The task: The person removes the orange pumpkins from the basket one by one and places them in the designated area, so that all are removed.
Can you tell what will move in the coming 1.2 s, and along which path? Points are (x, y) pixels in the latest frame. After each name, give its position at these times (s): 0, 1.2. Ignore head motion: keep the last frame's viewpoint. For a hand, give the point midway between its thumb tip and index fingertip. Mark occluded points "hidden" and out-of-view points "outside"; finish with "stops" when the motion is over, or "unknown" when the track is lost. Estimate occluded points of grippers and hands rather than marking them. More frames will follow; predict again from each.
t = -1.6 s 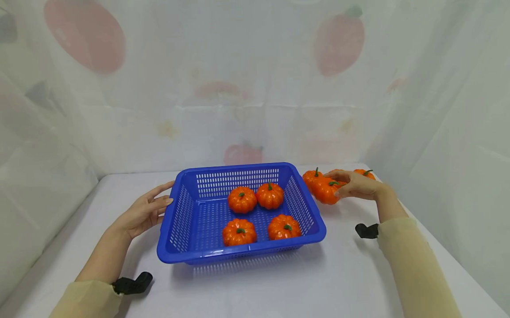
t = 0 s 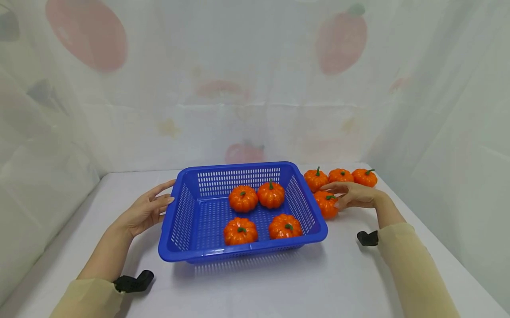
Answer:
right hand: (323, 199) (317, 167)

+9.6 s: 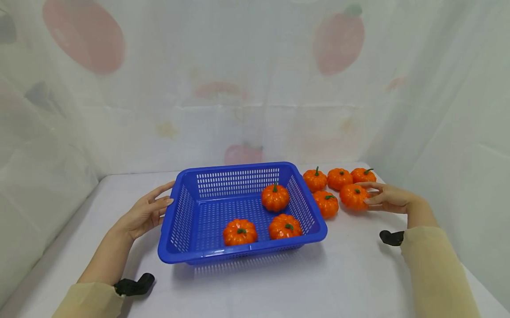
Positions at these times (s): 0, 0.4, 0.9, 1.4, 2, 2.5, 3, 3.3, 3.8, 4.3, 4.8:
right hand: (356, 193) (354, 197) (353, 195) (357, 188) (342, 160) (314, 161) (282, 178) (263, 189) (243, 210) (232, 226) (233, 232)

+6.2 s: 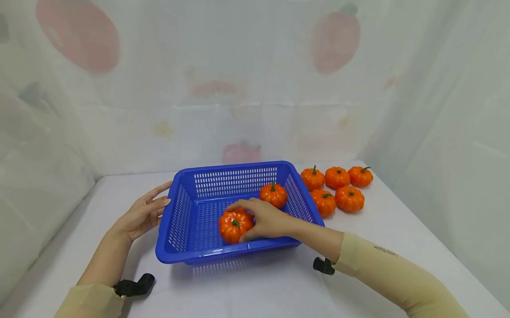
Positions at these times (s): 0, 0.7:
small orange pumpkin: (236, 225) (250, 197)
right hand: (226, 227) (247, 195)

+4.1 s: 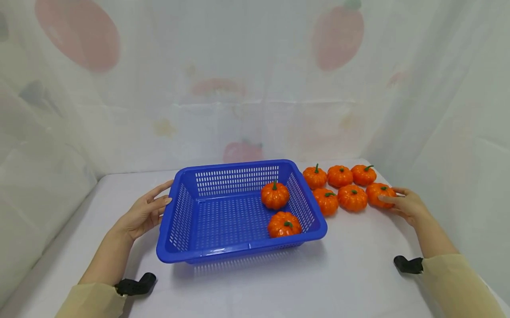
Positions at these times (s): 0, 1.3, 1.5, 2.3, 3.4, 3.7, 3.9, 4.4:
right hand: (383, 193) (391, 169) (376, 164) (317, 164) (272, 177) (268, 178) (267, 178) (263, 186)

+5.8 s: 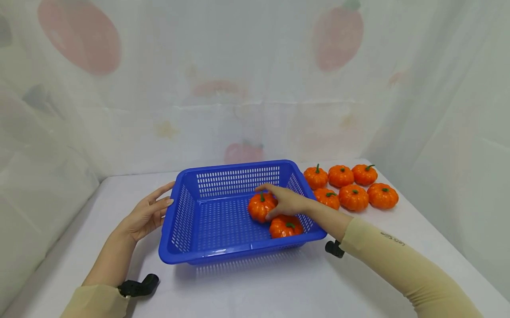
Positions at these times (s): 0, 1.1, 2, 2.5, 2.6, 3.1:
small orange pumpkin with long stem: (263, 208) (261, 192) (292, 185) (316, 185) (320, 184) (337, 193)
right hand: (254, 203) (258, 189) (292, 181) (317, 181) (320, 182) (337, 190)

